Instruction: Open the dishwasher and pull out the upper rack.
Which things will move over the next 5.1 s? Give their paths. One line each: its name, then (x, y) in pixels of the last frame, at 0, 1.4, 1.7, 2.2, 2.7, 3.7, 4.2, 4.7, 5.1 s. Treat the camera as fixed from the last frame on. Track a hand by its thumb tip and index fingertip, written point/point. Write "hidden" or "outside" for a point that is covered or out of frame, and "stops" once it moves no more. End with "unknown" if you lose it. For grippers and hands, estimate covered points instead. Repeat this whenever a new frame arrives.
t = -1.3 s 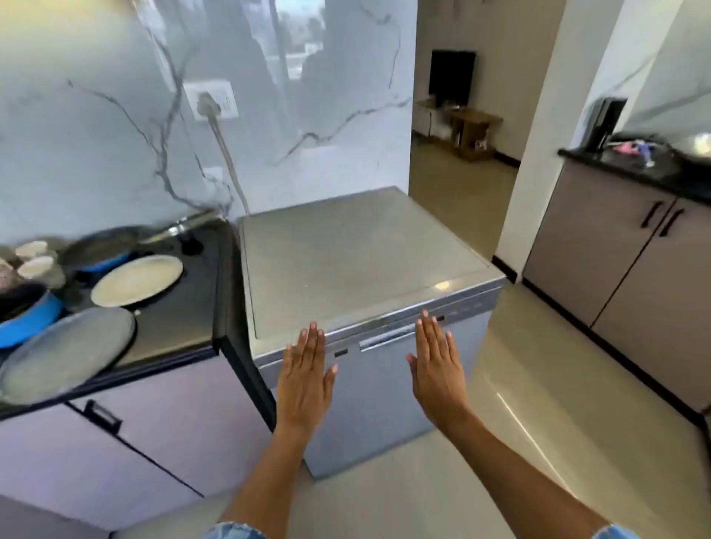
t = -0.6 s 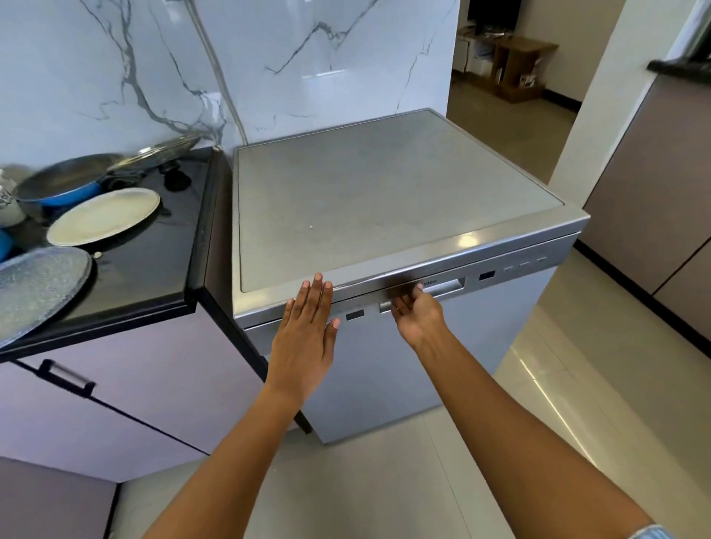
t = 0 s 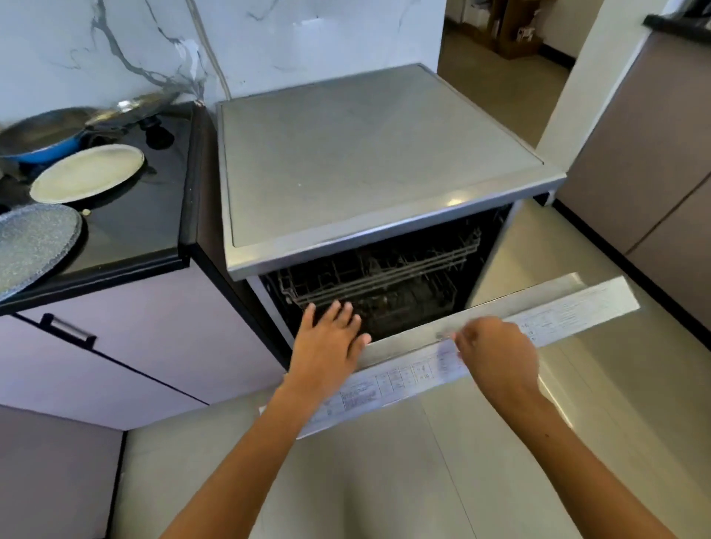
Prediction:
silver dishwasher door: (439, 353) (428, 438) (436, 455) stops
upper wire dishwasher rack: (378, 267) (378, 267) (378, 267) (378, 267) (378, 274) (404, 333) (417, 352) (421, 362) (391, 343)
left hand: (368, 327)/(360, 307) outside outside/(414, 530) (355, 327)/(350, 302) (338, 297)/(343, 283) (374, 502)/(389, 461) outside/(401, 501) (415, 518)/(417, 482) outside/(270, 498)
right hand: (461, 337)/(464, 348) outside outside/(464, 531) (391, 322)/(389, 301) (368, 286)/(359, 280) (432, 456)/(421, 441) (444, 486)/(434, 475) (451, 490)/(439, 475) (386, 496)/(387, 458)

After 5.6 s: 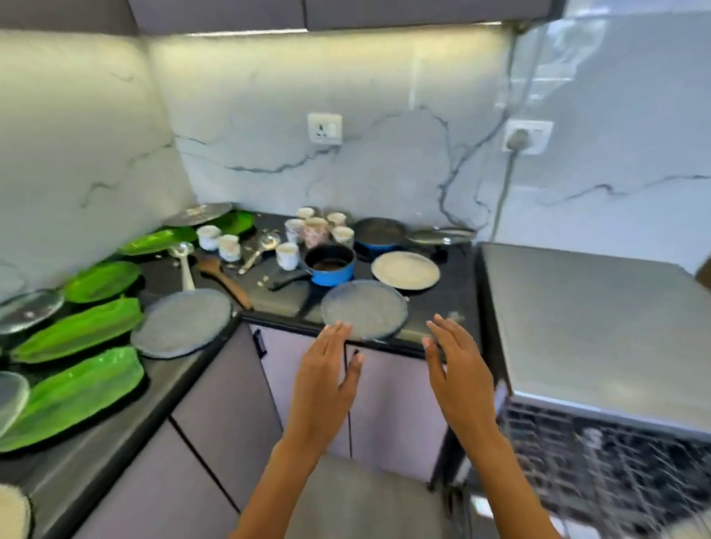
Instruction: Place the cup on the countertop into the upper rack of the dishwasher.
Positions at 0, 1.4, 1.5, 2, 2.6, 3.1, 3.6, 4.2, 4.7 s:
small white cup: (288, 256) (288, 252) (286, 245) (343, 224) (580, 471) (581, 519) (543, 445) (516, 438) (517, 439)
left hand: (360, 353)/(347, 322) (291, 259)/(288, 242) (291, 252)/(286, 236) (350, 236)/(348, 214) (589, 499)/(604, 457) (531, 490)/(536, 476) (523, 478)/(533, 456) stops
right hand: (428, 341)/(428, 326) (327, 235)/(328, 232) (329, 236)/(330, 234) (382, 253)/(384, 251) (552, 486)/(603, 478) (558, 525)/(602, 521) (534, 456)/(550, 434) (522, 448)/(518, 429) (539, 461)/(525, 429)

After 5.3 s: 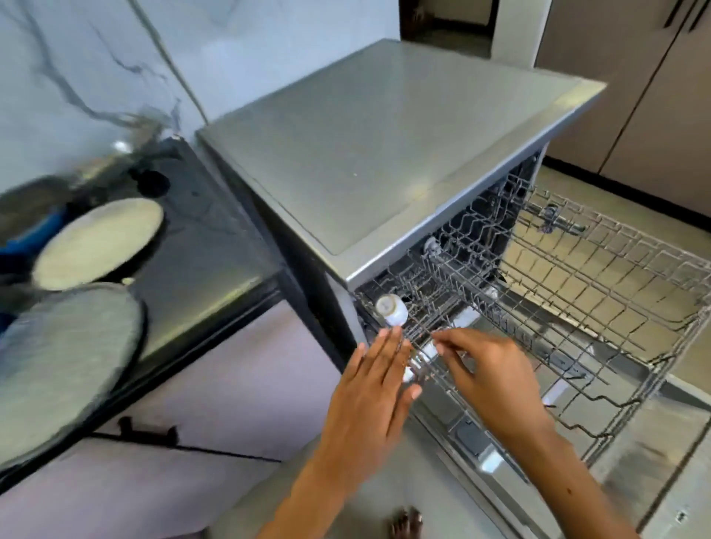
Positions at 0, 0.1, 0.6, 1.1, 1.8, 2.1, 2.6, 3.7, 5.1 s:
small white patterned teacup: outside outside outside outside outside outside (270, 265) (423, 338) (416, 332)
left hand: (414, 379)/(407, 341) (366, 393)/(359, 353) outside outside outside outside (241, 253)/(286, 164) (416, 388)/(424, 353) (231, 418)/(257, 362)
right hand: (440, 345)/(432, 338) (404, 355)/(395, 346) outside outside outside outside (294, 333)/(321, 225) (427, 341)/(412, 313) (334, 391)/(322, 370)

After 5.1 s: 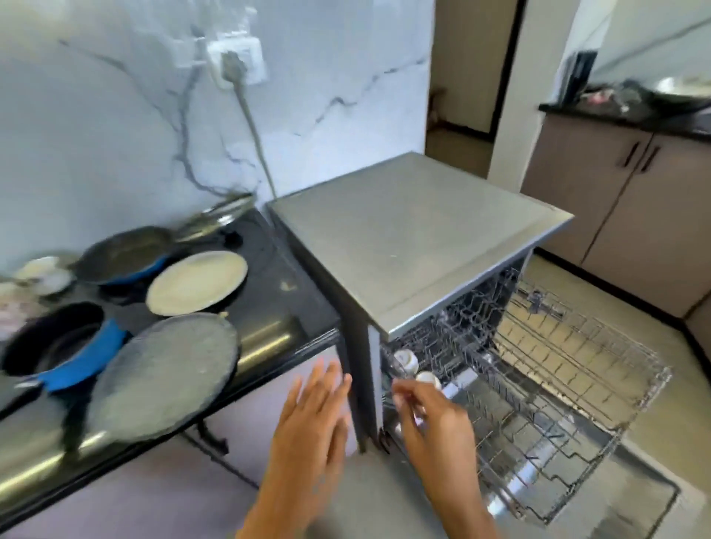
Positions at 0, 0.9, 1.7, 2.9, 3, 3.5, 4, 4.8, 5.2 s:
white cup with colorful flowers: outside outside outside (509, 415) (500, 416) (457, 405) (454, 418) stops
left hand: (346, 405)/(351, 378) outside outside (446, 428)/(446, 411) (444, 436)/(443, 416) (435, 435)/(447, 412) (432, 434)/(447, 411) (428, 442)/(447, 413) (404, 406)/(418, 373)
right hand: (398, 401)/(391, 387) outside outside (488, 437)/(526, 405) (483, 435)/(515, 408) (456, 420)/(461, 383) (463, 433)/(449, 406) (486, 426)/(472, 402) (451, 402)/(448, 388)

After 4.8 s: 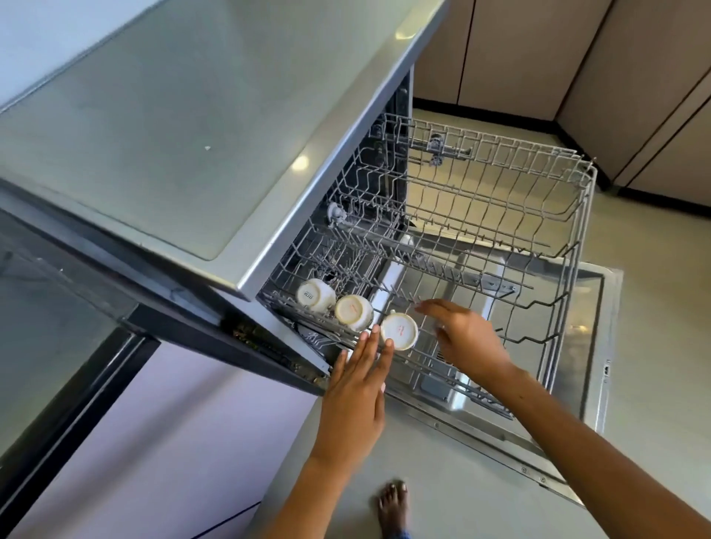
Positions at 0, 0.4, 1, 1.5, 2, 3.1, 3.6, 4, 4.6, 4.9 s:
white teacup with dark and gold pattern: outside outside outside outside outside hidden (198, 392) (492, 343) (448, 347) (447, 353)
left hand: (380, 388)/(389, 340) (314, 406)/(313, 337) unknown
right hand: (440, 328)/(414, 307) (389, 348)/(376, 329) unknown

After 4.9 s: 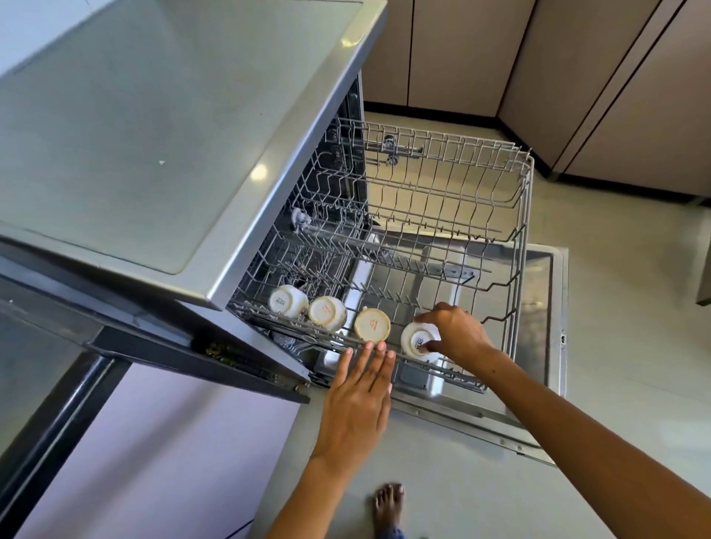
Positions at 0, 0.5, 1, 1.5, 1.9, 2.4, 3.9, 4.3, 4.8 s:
white teacup with orange pattern: hidden hidden hidden hidden hidden hidden (434, 275) (489, 319) (464, 357)
left hand: (389, 381)/(389, 352) (389, 379)/(389, 354) (252, 445)/(246, 381) unknown
right hand: (420, 347)/(414, 314) (422, 337)/(420, 315) (325, 364)/(317, 358) unknown

